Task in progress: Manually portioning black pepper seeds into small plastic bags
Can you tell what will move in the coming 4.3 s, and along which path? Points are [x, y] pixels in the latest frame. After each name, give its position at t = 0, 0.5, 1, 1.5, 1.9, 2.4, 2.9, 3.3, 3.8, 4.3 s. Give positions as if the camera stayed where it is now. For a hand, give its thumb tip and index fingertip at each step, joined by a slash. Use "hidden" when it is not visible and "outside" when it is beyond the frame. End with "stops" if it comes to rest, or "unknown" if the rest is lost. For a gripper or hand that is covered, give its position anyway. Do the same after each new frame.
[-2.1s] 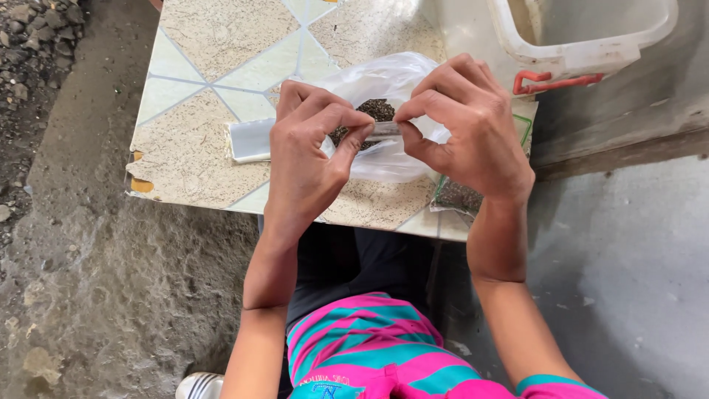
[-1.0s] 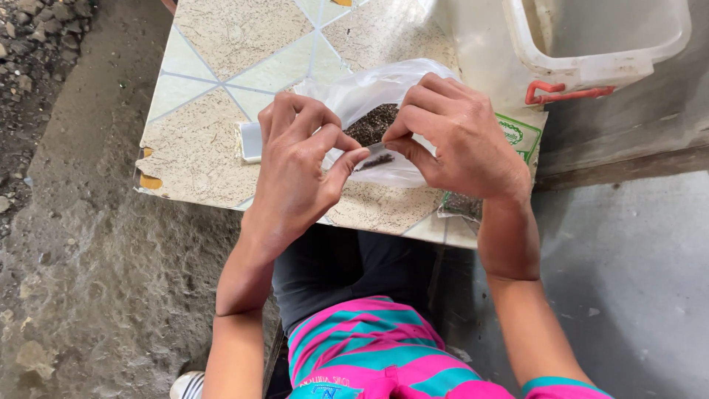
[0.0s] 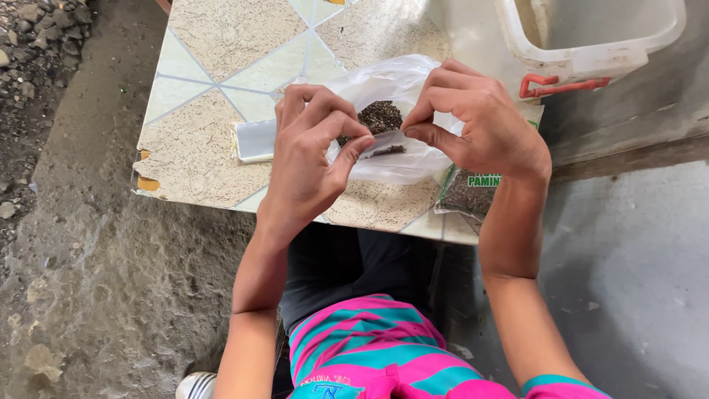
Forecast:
small clear plastic pouch with pepper: [384, 144] [381, 118] [380, 126] [387, 130] [378, 120] [388, 141] [381, 123] [386, 128] [392, 159] [360, 142]
left hand: [372, 142]/[365, 142] [373, 139]/[370, 143] [409, 156]/[395, 153] [392, 122]/[386, 102] [380, 116]/[377, 114] [377, 131]/[375, 129] [384, 143]/[388, 140] [411, 159]/[401, 137] [395, 140]/[391, 142] [349, 131]/[340, 137]
right hand: [412, 138]/[412, 130] [387, 122]/[399, 140] [391, 125]/[399, 134] [395, 122]/[412, 123] [394, 122]/[388, 112] [420, 140]/[417, 133] [412, 126]/[405, 135] [408, 127]/[405, 125] [410, 145]/[405, 142] [440, 133]/[432, 132]

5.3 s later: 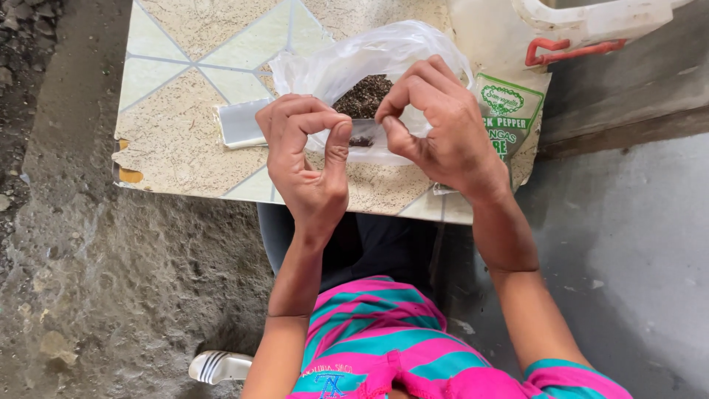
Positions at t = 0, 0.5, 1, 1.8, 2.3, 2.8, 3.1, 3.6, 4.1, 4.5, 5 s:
small clear plastic pouch with pepper: [364, 133] [334, 119] [361, 126] [359, 124] [362, 122] [365, 128] [372, 122] [373, 120] [370, 123] [378, 119] [380, 123]
left hand: [353, 126]/[345, 127] [309, 115]/[307, 127] [355, 122]/[346, 124] [348, 121]/[342, 124] [366, 121]/[363, 114] [345, 128]/[342, 130] [350, 127]/[346, 114] [362, 126]/[357, 130] [372, 122]/[369, 124] [372, 115]/[371, 115] [368, 128]/[365, 130]
right hand: [386, 123]/[386, 120] [435, 111]/[432, 115] [367, 120]/[368, 116] [367, 121]/[373, 109] [371, 111]/[379, 106] [385, 107]/[392, 107] [392, 104]/[397, 103] [381, 115]/[395, 103] [376, 118]/[387, 111] [384, 108]/[389, 107] [396, 116]/[400, 112]

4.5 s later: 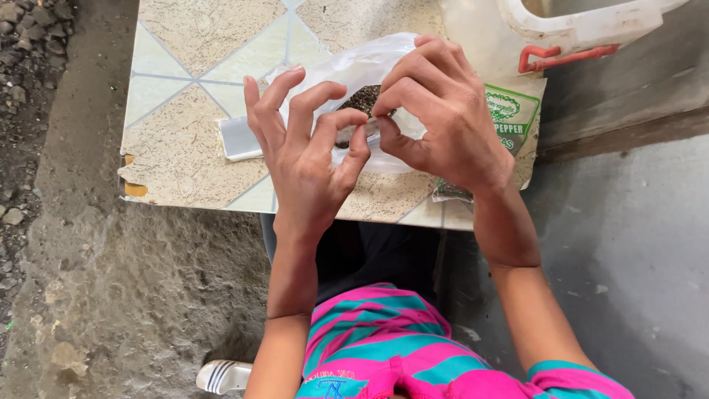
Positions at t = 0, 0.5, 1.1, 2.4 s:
small clear plastic pouch with pepper: [370, 126] [373, 130] [394, 122] [367, 95]
left hand: [365, 122]/[363, 122] [362, 135]/[358, 137] [311, 128]/[308, 134] [363, 104]/[361, 93]
right hand: [377, 115]/[380, 114] [389, 123]/[392, 119] [415, 113]/[425, 115] [385, 104]/[384, 98]

